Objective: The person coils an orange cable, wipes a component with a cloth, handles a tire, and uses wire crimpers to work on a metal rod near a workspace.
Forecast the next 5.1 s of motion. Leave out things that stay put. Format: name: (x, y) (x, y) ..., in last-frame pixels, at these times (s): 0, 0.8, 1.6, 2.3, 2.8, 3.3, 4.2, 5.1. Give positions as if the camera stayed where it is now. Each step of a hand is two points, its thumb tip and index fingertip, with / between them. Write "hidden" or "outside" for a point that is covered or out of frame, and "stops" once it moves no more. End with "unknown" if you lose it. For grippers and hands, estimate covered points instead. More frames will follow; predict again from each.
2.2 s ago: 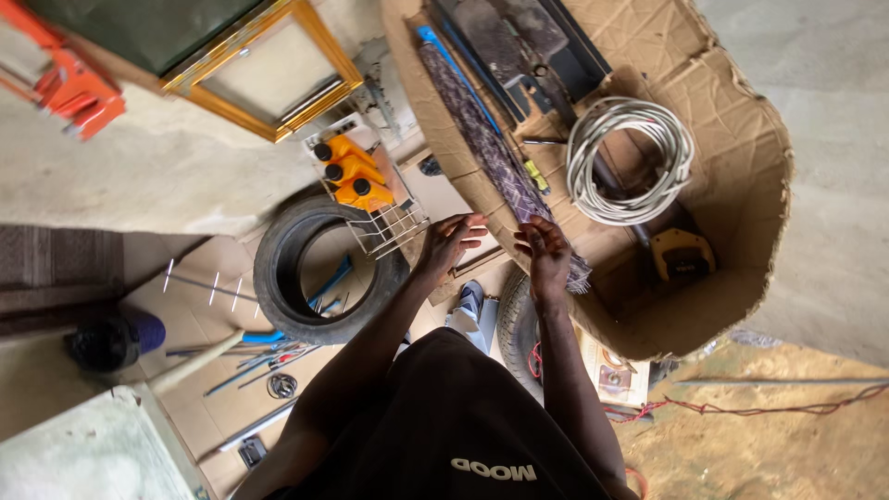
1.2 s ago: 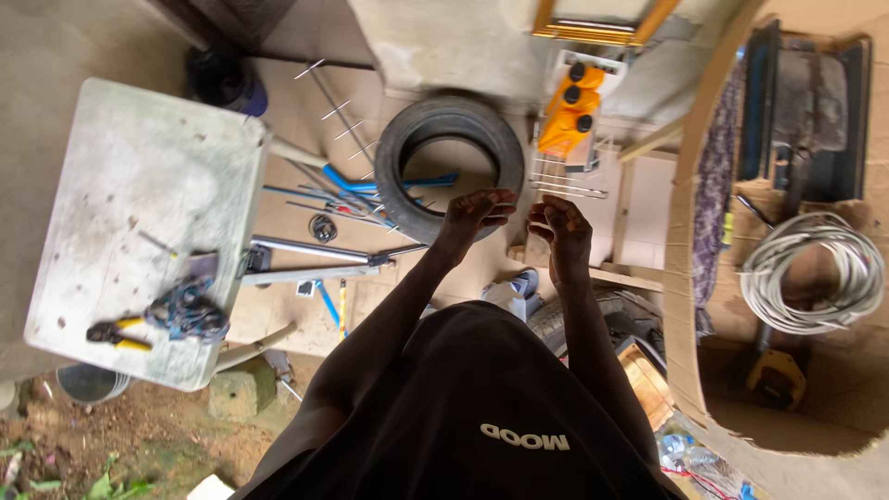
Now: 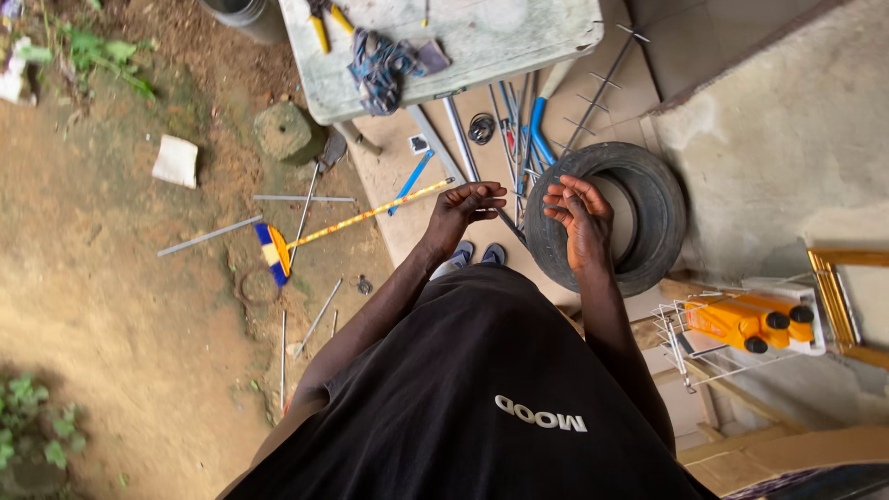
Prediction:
left hand: (480, 187)/(498, 188) (326, 221)/(340, 212) (205, 305)/(217, 289) (176, 366)/(182, 350) (195, 371)/(199, 357) (191, 407)/(194, 393) (156, 499)/(154, 486) (123, 486)/(125, 474)
right hand: (567, 190)/(562, 180) (421, 167)/(416, 162) (251, 235)/(247, 232) (185, 280)/(183, 281) (184, 308)/(184, 312) (176, 350)/(178, 353) (138, 461)/(141, 464) (95, 443)/(99, 445)

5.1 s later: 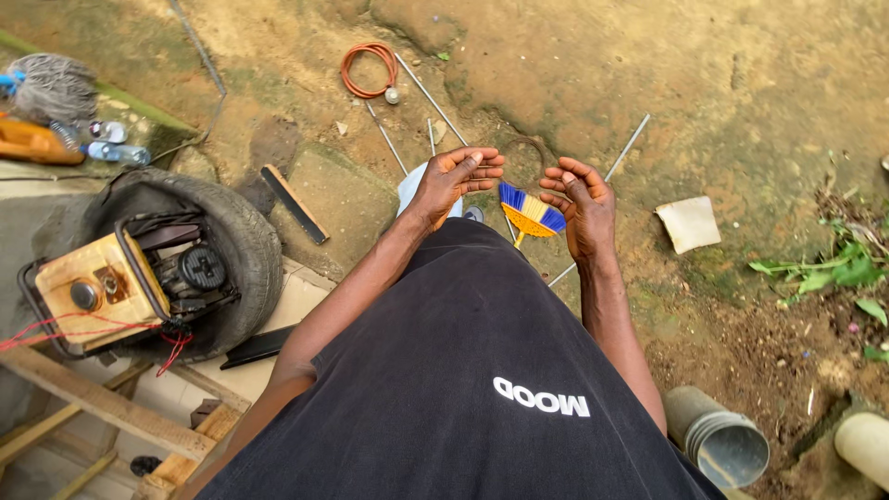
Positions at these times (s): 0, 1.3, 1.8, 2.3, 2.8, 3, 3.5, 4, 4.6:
coiled orange gas hose with regulator: (369, 71) (369, 71) (369, 71) (369, 71) (296, 89) (295, 87) (279, 76) (279, 75) (274, 81)
left hand: (476, 154)/(493, 152) (293, 79)/(304, 78) (264, 70)/(279, 77) (270, 82)/(280, 87) (280, 101)/(274, 106) (283, 102)/(277, 103) (270, 96)/(273, 101) (267, 94)/(269, 95) (283, 110)/(287, 107)
right hand: (568, 174)/(562, 161) (339, 68)/(336, 68) (300, 62)/(296, 63) (304, 74)/(303, 74) (318, 87)/(321, 68) (322, 81)/(319, 66) (302, 67)/(300, 63) (293, 60)/(295, 58) (281, 63)/(282, 61)

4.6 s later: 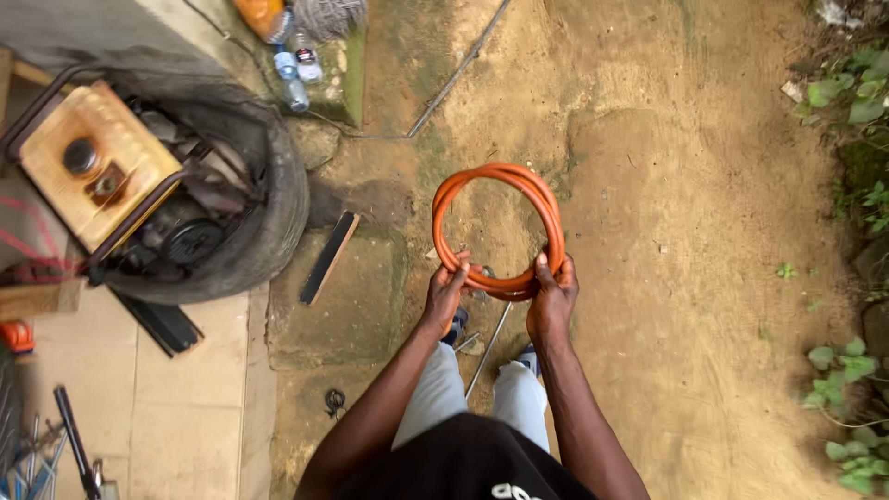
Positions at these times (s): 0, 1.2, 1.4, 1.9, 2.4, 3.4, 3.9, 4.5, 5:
coiled orange gas hose with regulator: (497, 231) (304, 490) outside outside outside outside outside outside outside
left hand: (461, 264)/(466, 252) outside/(375, 499) outside outside outside outside outside outside outside
right hand: (541, 256)/(543, 250) outside outside outside outside outside outside outside outside

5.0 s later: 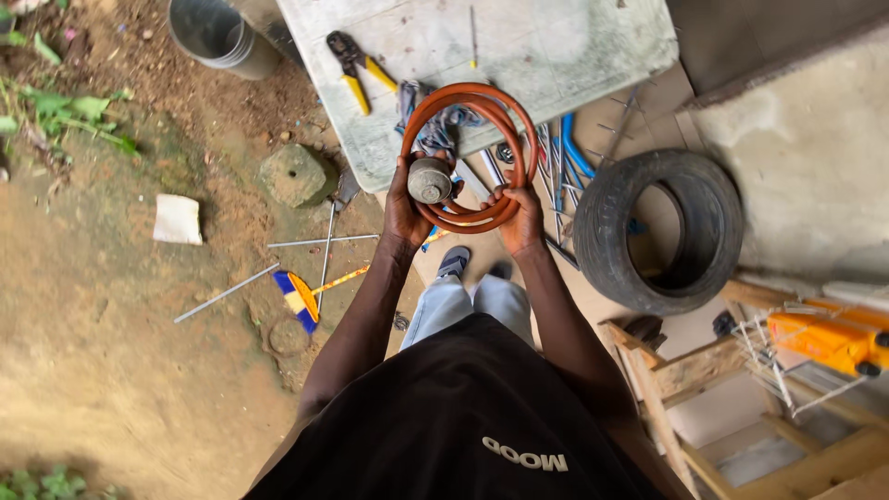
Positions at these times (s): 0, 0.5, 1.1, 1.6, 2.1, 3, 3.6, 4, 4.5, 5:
coiled orange gas hose with regulator: (468, 157) (377, 158) (347, 191) (394, 150) (441, 143) (388, 145) (397, 137) (388, 118) (407, 148) (399, 126)
blue-grey patterned cloth: (433, 122) (433, 122) (422, 116) (413, 93) (492, 89) (465, 124) (537, 124) (497, 112) (527, 114) (468, 130)
left hand: (396, 161)/(422, 157) (324, 186)/(344, 171) (305, 224)/(319, 208) (349, 144)/(370, 128) (368, 146)/(401, 116) (401, 113)/(408, 76) (432, 131)/(400, 69) (463, 166)/(438, 92) (436, 160)/(402, 87) (350, 92)/(353, 63)
right hand: (508, 190)/(507, 175) (433, 125)/(445, 113) (420, 137)/(415, 109) (415, 119)/(396, 66) (514, 85)/(504, 35) (492, 161)/(473, 105) (566, 168)/(551, 108) (513, 130)/(487, 87) (545, 95)/(530, 29) (490, 213)/(442, 191)

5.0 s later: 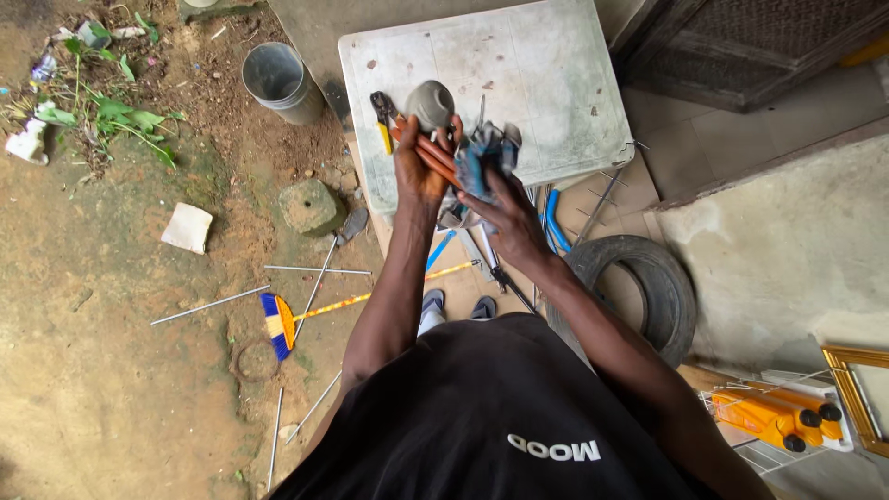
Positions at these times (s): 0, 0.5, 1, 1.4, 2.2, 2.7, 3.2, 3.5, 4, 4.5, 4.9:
coiled orange gas hose with regulator: (436, 146) (474, 151) (507, 211) (477, 208) (463, 197) (389, 188) (375, 210) (375, 210) (401, 195) (456, 209) (515, 253)
blue-grey patterned cloth: (485, 160) (502, 196) (539, 138) (505, 136) (500, 167) (468, 191) (432, 178) (415, 172) (406, 158) stops
left hand: (409, 114)/(414, 98) (411, 130)/(431, 99) (472, 184)/(488, 173) (488, 202)/(479, 168) (458, 206)/(456, 153) (378, 194)/(365, 163) (372, 207)/(355, 179) (371, 207)/(356, 179) (376, 191)/(380, 169) (395, 186)/(428, 173) (464, 213)/(491, 211)
right hand: (494, 214)/(463, 187) (552, 173)/(537, 165) (539, 143)/(541, 130) (514, 156)/(512, 99) (514, 169)/(502, 145) (497, 196)/(495, 182) (453, 179)/(455, 167) (438, 170)/(452, 157) (456, 198)/(447, 207) (498, 234)/(506, 220) (549, 293)/(567, 277)

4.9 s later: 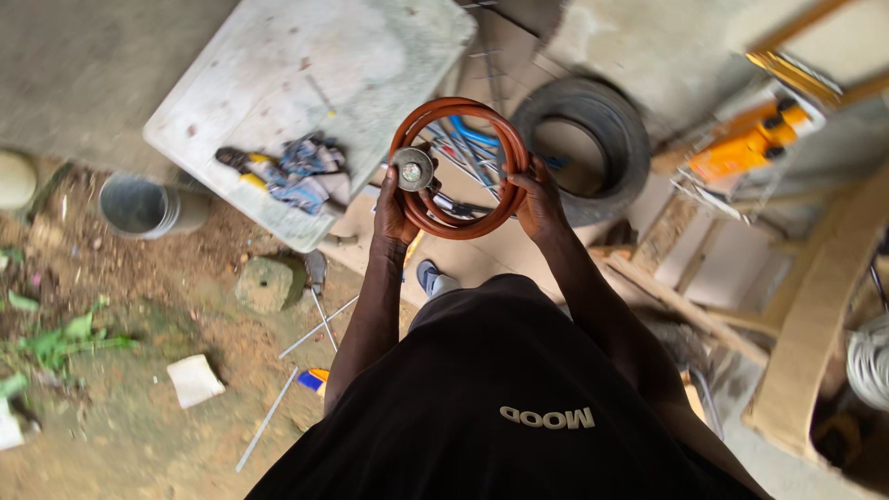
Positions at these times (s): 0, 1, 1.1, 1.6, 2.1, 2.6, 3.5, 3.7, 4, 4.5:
coiled orange gas hose with regulator: (457, 168) (694, 270) (721, 280) (734, 279) (737, 260) (761, 256) (768, 264) (750, 253) (744, 254) (752, 258)
left hand: (387, 169)/(410, 149) (667, 229)/(672, 227) (700, 239)/(700, 239) (713, 233)/(711, 234) (729, 218)/(722, 224) (765, 224)/(754, 223) (775, 245)/(769, 229) (748, 239)/(762, 218) (741, 239)/(756, 216) (743, 239)/(742, 222)
right hand: (511, 179)/(515, 154) (712, 308)/(734, 290) (736, 318)/(758, 304) (750, 315)/(773, 308) (741, 293)/(762, 295) (760, 286)/(776, 290) (770, 288)/(784, 293) (739, 274)/(758, 284) (727, 271)/(750, 285) (738, 273)/(750, 292)

